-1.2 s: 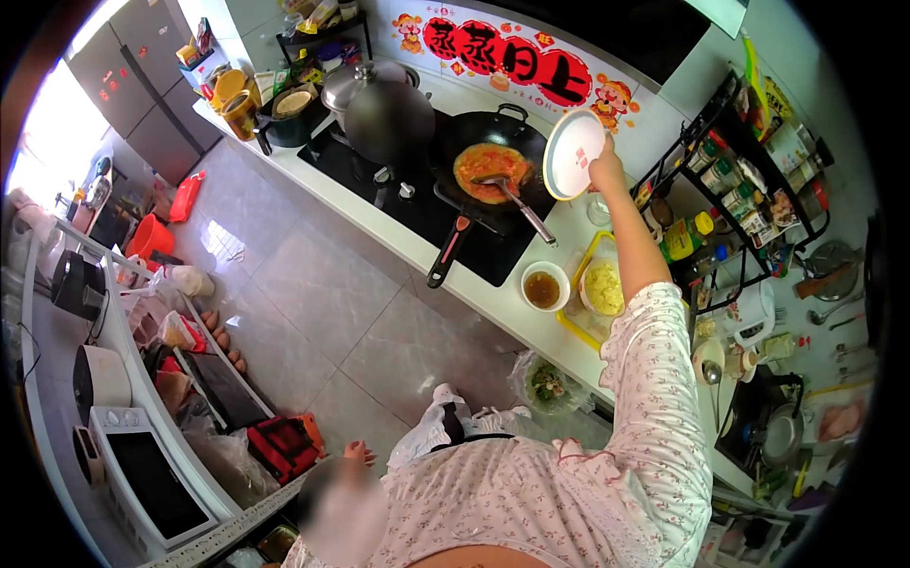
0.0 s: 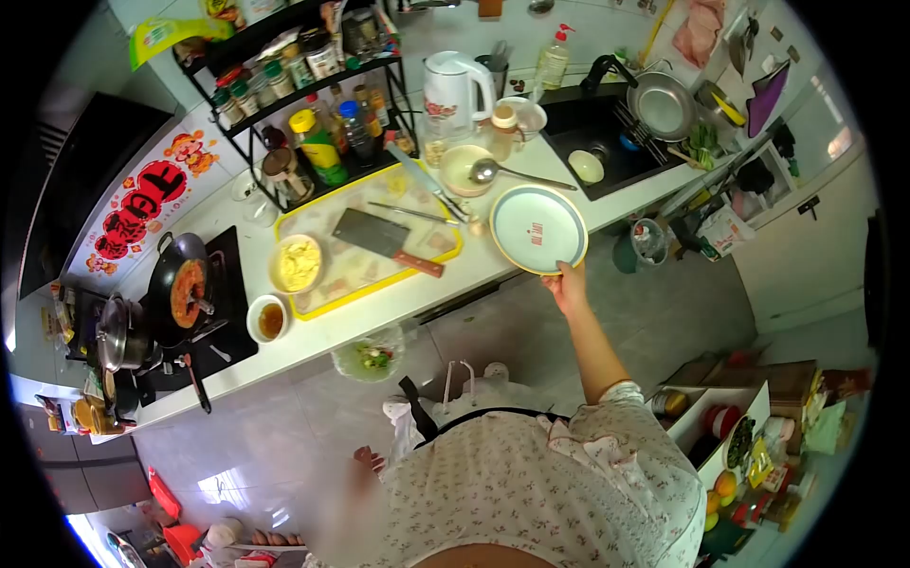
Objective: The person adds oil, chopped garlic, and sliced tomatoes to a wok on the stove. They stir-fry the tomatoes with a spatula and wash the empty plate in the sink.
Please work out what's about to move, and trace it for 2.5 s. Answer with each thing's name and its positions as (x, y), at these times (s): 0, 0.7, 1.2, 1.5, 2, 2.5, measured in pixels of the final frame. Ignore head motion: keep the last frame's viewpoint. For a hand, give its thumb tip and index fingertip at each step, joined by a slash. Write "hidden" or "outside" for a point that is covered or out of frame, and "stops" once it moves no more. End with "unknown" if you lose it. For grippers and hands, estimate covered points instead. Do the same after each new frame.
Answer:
white plate with yellow rim: (537, 230) (567, 207) (552, 207) stops
metal spatula: (206, 307) (206, 307) (206, 307) (206, 307) (192, 262) (170, 288)
left hand: (356, 423)/(355, 423) (383, 449)/(380, 449) (351, 482)/(351, 480) (325, 510)/(327, 508) (342, 512)/(347, 510) (332, 505)/(337, 504)
right hand: (544, 241)/(545, 226) (562, 218)/(561, 216) (355, 301)/(352, 298) (204, 310)/(189, 291) (190, 243)/(189, 237) (171, 267)/(170, 261)

